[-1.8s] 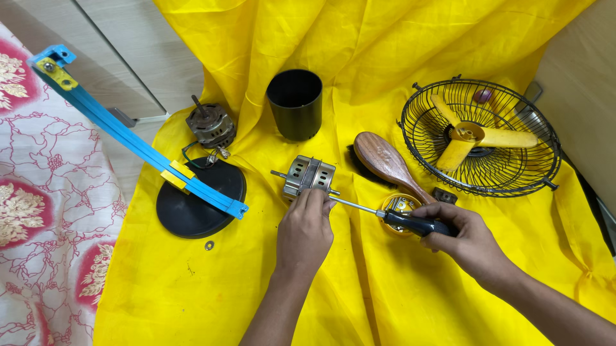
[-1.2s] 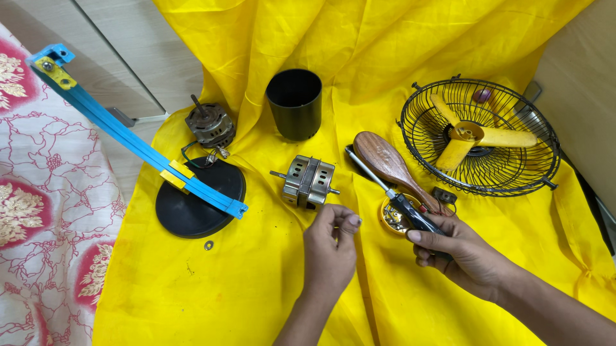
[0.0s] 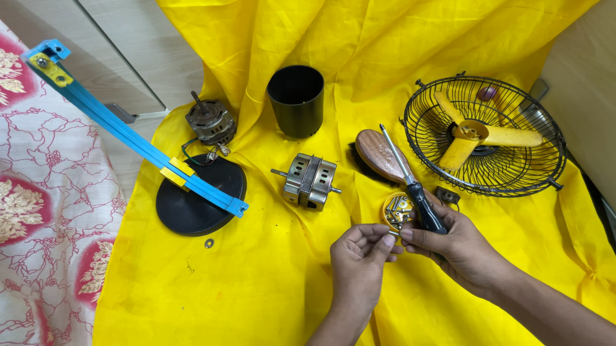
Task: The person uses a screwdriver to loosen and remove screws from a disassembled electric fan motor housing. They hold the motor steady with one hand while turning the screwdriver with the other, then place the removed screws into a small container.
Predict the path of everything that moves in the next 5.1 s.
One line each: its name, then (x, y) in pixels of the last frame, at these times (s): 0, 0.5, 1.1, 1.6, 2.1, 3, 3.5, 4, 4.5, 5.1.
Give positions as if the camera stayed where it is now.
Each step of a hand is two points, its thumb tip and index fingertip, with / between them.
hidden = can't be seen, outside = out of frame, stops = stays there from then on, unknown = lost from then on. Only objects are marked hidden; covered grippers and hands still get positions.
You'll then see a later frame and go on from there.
black-handled screwdriver: (415, 190) (409, 198) (406, 201) (409, 202) (409, 203) (416, 197) stops
small silver screw: (395, 234) (397, 238) (397, 243) (399, 245) (398, 249) (401, 240) stops
left hand: (391, 237)/(390, 233) (390, 237)/(390, 231) (391, 238)/(390, 232) (390, 245)/(389, 235) (391, 249)/(395, 244) (357, 218)/(358, 204) (343, 237)/(338, 216) (344, 240)/(328, 213) (339, 223)/(342, 230) (355, 223)/(358, 233)
right hand: (410, 233)/(407, 194) (407, 239)/(405, 223) (406, 243)/(410, 230) (408, 244)/(409, 228) (409, 246)/(411, 233) (412, 240)/(409, 197) (410, 240)/(406, 202) (413, 240)/(407, 209) (411, 239)/(411, 195) (413, 239)/(409, 198)

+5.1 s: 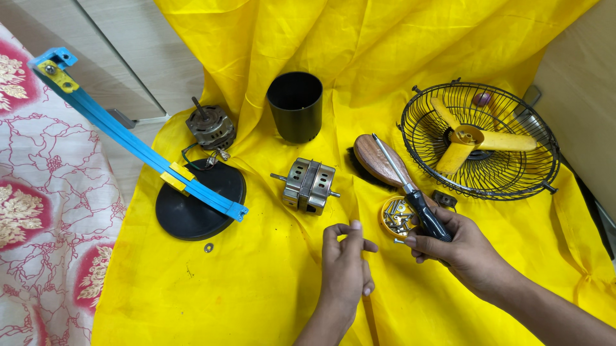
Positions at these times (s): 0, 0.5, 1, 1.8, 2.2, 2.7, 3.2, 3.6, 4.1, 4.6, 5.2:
black-handled screwdriver: (416, 199) (412, 201) (409, 204) (409, 186) (413, 183) (416, 185) (415, 186) (412, 188) (414, 187) (414, 188) (419, 188)
small silver screw: (399, 241) (397, 244) (402, 246) (395, 228) (397, 226) (398, 229) (400, 228) (399, 231) (395, 232) (399, 228) (402, 230)
left hand: (353, 226)/(356, 236) (389, 239)/(393, 253) (399, 245)/(399, 245) (394, 221)/(393, 218) (396, 229)/(394, 226) (397, 232)/(394, 234) (397, 231)/(394, 231) (397, 228)/(397, 229) (400, 236)/(397, 232) (397, 233)/(394, 225) (398, 231)/(396, 220)
right hand: (410, 242)/(407, 201) (409, 244)/(405, 214) (408, 246)/(406, 229) (402, 231)/(403, 217) (406, 229)/(408, 217) (407, 231)/(409, 219) (407, 232)/(409, 219) (406, 234)/(406, 219) (406, 230)/(410, 221) (407, 232)/(410, 222) (411, 232)/(414, 221)

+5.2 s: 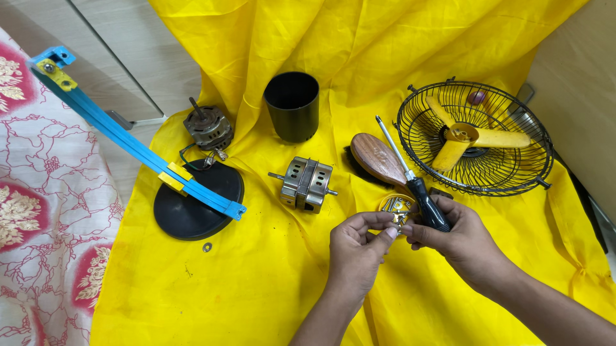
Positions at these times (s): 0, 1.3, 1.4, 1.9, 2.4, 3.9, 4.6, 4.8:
black-handled screwdriver: (416, 186) (420, 184) (419, 183) (422, 183) (463, 169) (413, 189) (409, 190) (408, 192)
small silver screw: (399, 228) (400, 227) (400, 228) (401, 226) (379, 213) hidden hidden hidden
left hand: (395, 229)/(394, 218) (395, 233)/(398, 218) (398, 234)/(400, 221) (394, 235)/(396, 218) (387, 214)/(389, 201) (350, 186)/(293, 143) (321, 179)/(294, 156) (319, 176)/(282, 155)
right hand: (408, 230)/(411, 220) (411, 225)/(413, 214) (411, 226)/(414, 216) (414, 225)/(415, 213) (450, 208)/(450, 196) (410, 223)/(412, 215) (408, 225)/(409, 217) (407, 226)/(407, 216)

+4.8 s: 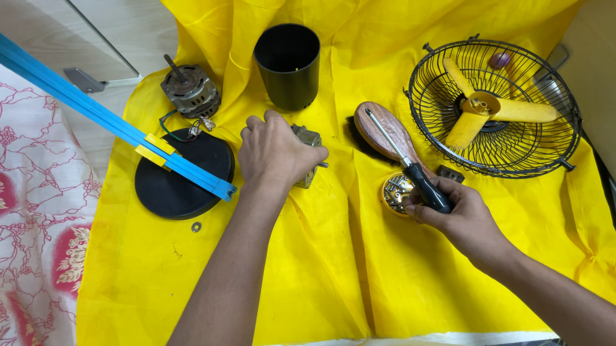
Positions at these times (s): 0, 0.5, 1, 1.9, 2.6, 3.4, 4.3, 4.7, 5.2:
black-handled screwdriver: (414, 172) (408, 177) (407, 177) (378, 203) (382, 200) stops
silver double-shaft fan motor: (299, 158) (306, 155) (305, 174) (299, 182) stops
left hand: (317, 155)/(276, 130) (319, 175)/(280, 138) (320, 194)/(285, 168) (325, 190)/(290, 159) (323, 193)/(296, 158) (320, 199)/(296, 157) stops
right hand: (410, 209)/(411, 197) (408, 215)/(410, 208) (411, 216)/(408, 206) (392, 220)/(393, 226) (402, 222)/(394, 205) (396, 223)/(384, 198) (400, 223)/(388, 190) (409, 226)/(396, 196) (411, 224)/(398, 198)

